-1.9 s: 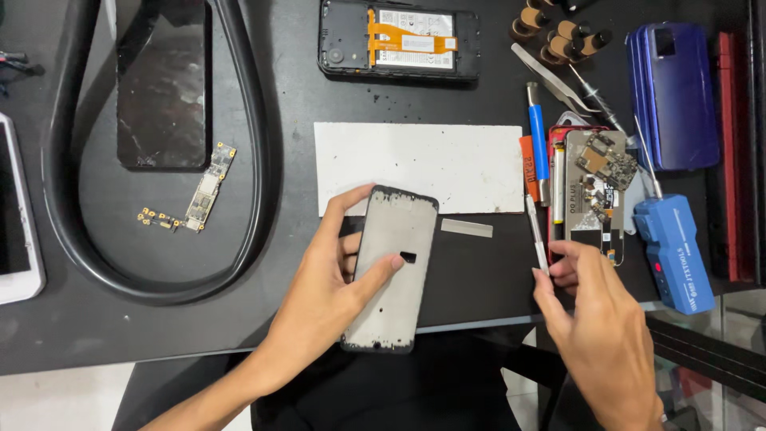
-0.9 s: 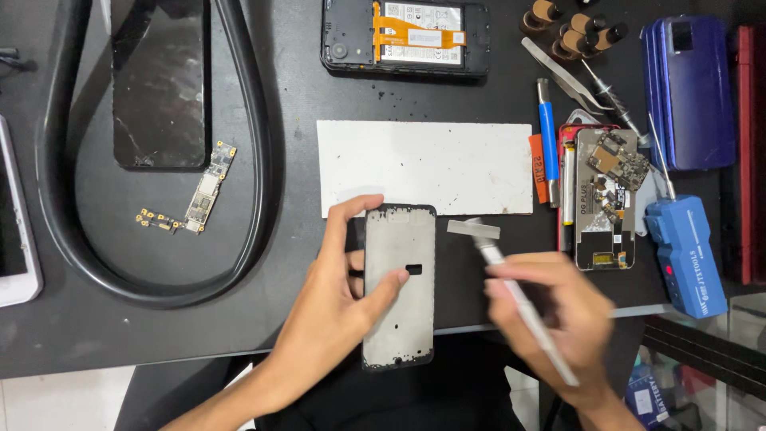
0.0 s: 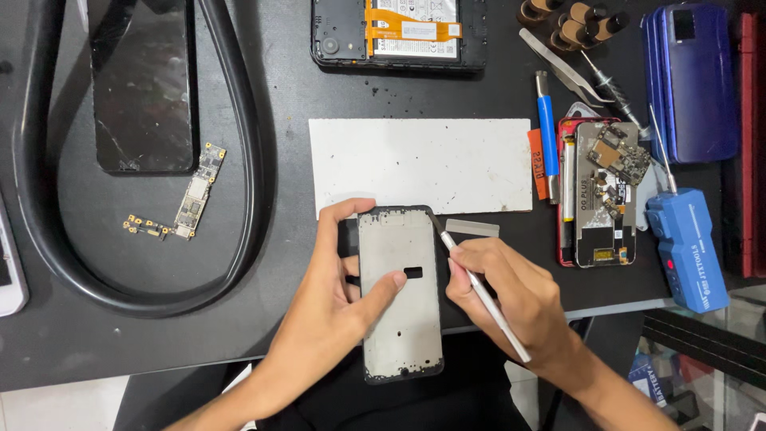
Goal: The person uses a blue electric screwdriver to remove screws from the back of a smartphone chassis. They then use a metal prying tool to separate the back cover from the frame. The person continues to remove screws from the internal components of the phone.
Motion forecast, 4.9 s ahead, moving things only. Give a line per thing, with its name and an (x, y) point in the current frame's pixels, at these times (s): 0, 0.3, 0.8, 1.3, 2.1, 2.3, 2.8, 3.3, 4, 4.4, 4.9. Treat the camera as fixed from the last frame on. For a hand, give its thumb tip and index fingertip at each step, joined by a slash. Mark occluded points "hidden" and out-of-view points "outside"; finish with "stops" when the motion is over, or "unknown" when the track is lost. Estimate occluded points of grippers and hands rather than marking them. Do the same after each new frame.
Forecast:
gray phone chassis with black rim: (400, 293) (397, 293) (393, 280) (399, 283) (402, 292) (401, 293) (385, 283) (371, 264) (382, 265) (384, 265) (377, 262)
silver craft knife: (480, 291) (487, 278) (507, 289) (496, 305) (487, 303) (477, 305) (484, 302) (484, 299) (472, 307) (471, 306) (480, 297)
left hand: (398, 278)/(368, 206) (395, 277)/(367, 200) (394, 268)/(372, 191) (400, 273)/(375, 199) (401, 285)/(375, 216) (403, 280)/(380, 209) (388, 272)/(378, 199) (372, 260)/(368, 186) (412, 287)/(366, 196) (416, 289)/(365, 196) (410, 289)/(363, 179)
right hand: (451, 271)/(462, 253) (457, 266)/(460, 248) (478, 274)/(477, 251) (460, 270)/(473, 258) (453, 268)/(468, 262) (446, 269)/(462, 262) (451, 267)/(462, 258) (449, 272)/(463, 253) (440, 271)/(455, 259) (439, 270)/(454, 258) (446, 265)/(457, 253)

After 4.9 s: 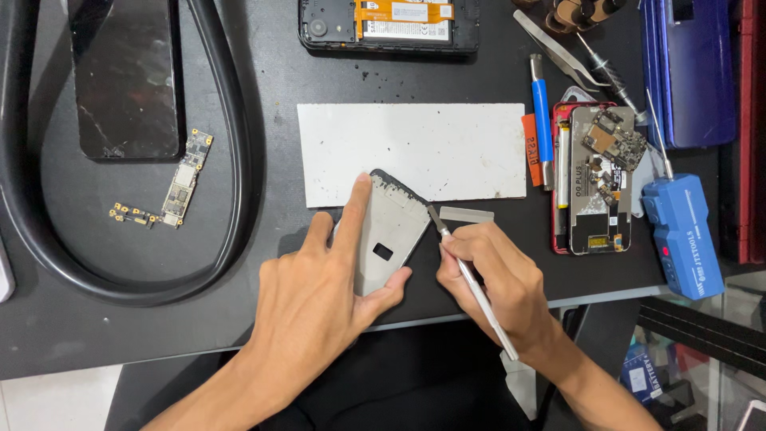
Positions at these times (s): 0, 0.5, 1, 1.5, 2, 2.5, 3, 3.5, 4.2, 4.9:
gray phone chassis with black rim: (371, 251) (367, 249) (378, 255) (380, 257) (376, 253) (367, 250) (414, 230) (521, 138) (429, 70) (382, 24)
silver craft knife: (473, 285) (494, 271) (476, 291) (467, 294) (464, 294) (522, 261) (518, 233) (537, 222) stops
blue electric screwdriver: (682, 235) (682, 235) (682, 235) (682, 235) (682, 235) (682, 235) (682, 235) (682, 235) (663, 221) (570, 272)
left hand: (404, 278)/(356, 168) (403, 275)/(356, 163) (405, 278)/(374, 181) (403, 266)/(381, 195) (405, 284)/(371, 175) (400, 275)/(362, 163) (430, 275)/(413, 150) (501, 205)/(512, 85) (444, 63)/(509, 81) outside/(473, 39)
right hand: (441, 254)/(452, 242) (463, 246)/(465, 230) (445, 255)/(460, 242) (437, 254)/(452, 248) (437, 256)/(449, 246) (487, 231)/(499, 219) (526, 227)/(513, 180) (577, 209)/(567, 175) (613, 218)/(683, 178) (572, 275)/(544, 227)

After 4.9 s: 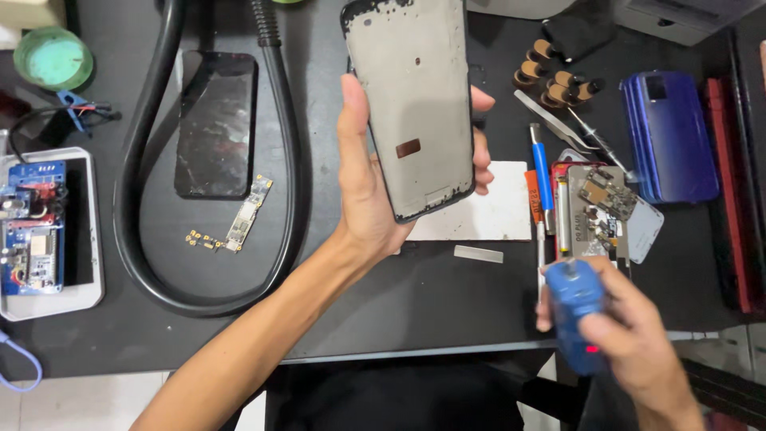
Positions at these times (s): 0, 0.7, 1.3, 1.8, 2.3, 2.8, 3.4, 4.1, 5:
gray phone chassis with black rim: (410, 102) (391, 109) (362, 113) (347, 107) (344, 108) (357, 109) (360, 114) (370, 115) (384, 127)
blue electric screwdriver: (578, 314) (524, 294) (491, 320) (465, 341) (462, 343) (468, 340) (474, 338) (461, 345) (552, 319)
left hand: (335, 83)/(481, 113) (324, 99)/(455, 106) (285, 117)/(435, 112) (258, 122)/(418, 113) (253, 126)/(418, 115) (273, 132)/(428, 116) (279, 140)/(438, 115) (291, 131)/(440, 111) (316, 90)/(447, 126)
right hand: (581, 318)/(553, 272) (495, 308)/(514, 252) (463, 335)/(480, 280) (441, 361)/(444, 316) (443, 366)/(437, 324) (448, 360)/(452, 315) (452, 356)/(454, 315) (440, 359)/(437, 326) (524, 334)/(536, 279)

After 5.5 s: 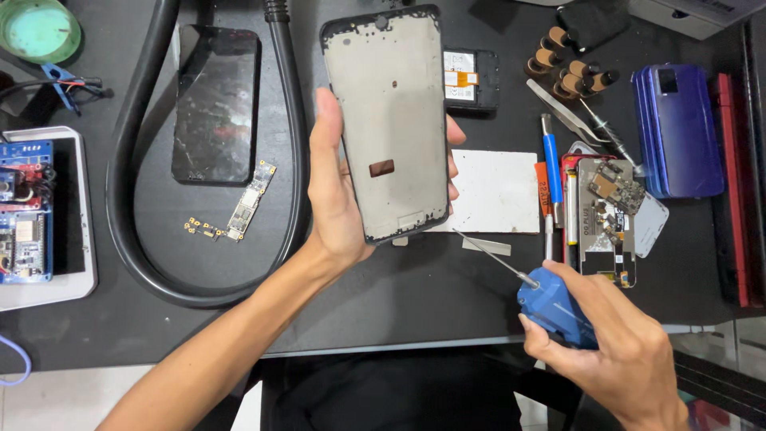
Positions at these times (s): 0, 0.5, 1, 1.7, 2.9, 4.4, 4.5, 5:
gray phone chassis with black rim: (388, 125) (382, 129) (372, 129) (366, 129) (413, 150) (430, 183) stops
blue electric screwdriver: (559, 310) (534, 301) (523, 304) (515, 311) (572, 293) (574, 284) (576, 283) (569, 289)
left hand: (311, 95)/(455, 134) (307, 99)/(441, 140) (301, 101)/(430, 132) (290, 107)/(425, 128) (364, 90)/(466, 140) (421, 117)/(485, 151) stops
right hand: (527, 319)/(550, 264) (503, 315)/(524, 261) (494, 319)/(513, 265) (484, 324)/(505, 270) (539, 310)/(560, 250) (544, 307)/(568, 245) (546, 306)/(572, 247) (539, 311)/(563, 251)

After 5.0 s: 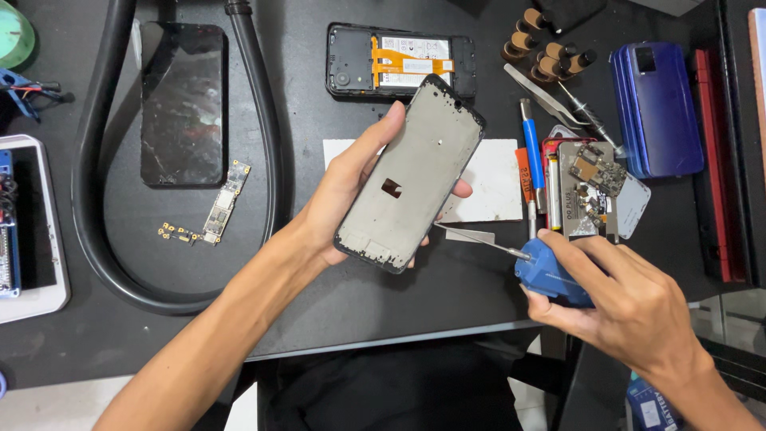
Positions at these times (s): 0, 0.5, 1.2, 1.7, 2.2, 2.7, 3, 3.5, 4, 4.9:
gray phone chassis with black rim: (410, 175) (413, 175) (412, 171) (411, 169) (408, 165) (403, 159) (398, 148) (391, 139) (386, 140) (387, 131)
blue electric screwdriver: (557, 273) (557, 267) (548, 275) (544, 281) (540, 285) (534, 293) (533, 294) (528, 292) (525, 292) (486, 306)
left hand: (392, 106)/(467, 135) (400, 111)/(464, 141) (399, 111)/(458, 140) (397, 110)/(459, 138) (391, 104)/(457, 132) (381, 99)/(450, 124) (364, 85)/(440, 111) (342, 86)/(434, 103) (329, 85)/(435, 101) (321, 81)/(447, 127)
right hand: (528, 296)/(549, 236) (532, 289)/(552, 230) (525, 297)/(540, 235) (522, 305)/(535, 242) (520, 313)/(529, 247) (516, 319)/(524, 255) (514, 320)/(524, 255) (507, 318)/(518, 253) (505, 319)/(516, 253) (461, 331)/(469, 266)

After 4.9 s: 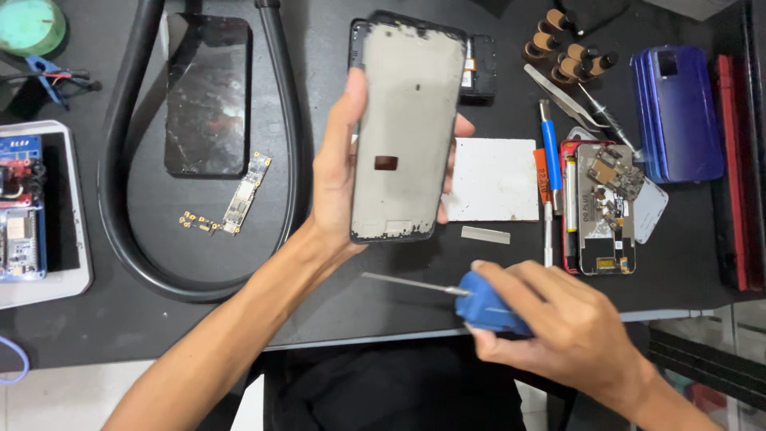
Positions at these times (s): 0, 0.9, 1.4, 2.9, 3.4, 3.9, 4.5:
gray phone chassis with black rim: (407, 128) (396, 201) (391, 202) (389, 201) (395, 198) (404, 202) (404, 202)
blue electric screwdriver: (498, 306) (601, 260) (589, 267) (578, 274) (555, 280) (557, 277) (552, 281)
left hand: (344, 77)/(465, 126) (431, 124)/(477, 184) (425, 127)/(473, 187) (405, 123)/(474, 157) (417, 122)/(477, 166) (434, 139)/(461, 184) (435, 136)/(460, 183)
right hand: (471, 330)/(482, 266) (569, 272)/(599, 221) (563, 279)/(589, 230) (546, 290)/(571, 239) (529, 297)/(549, 242) (531, 293)/(552, 237) (532, 300)/(548, 241)

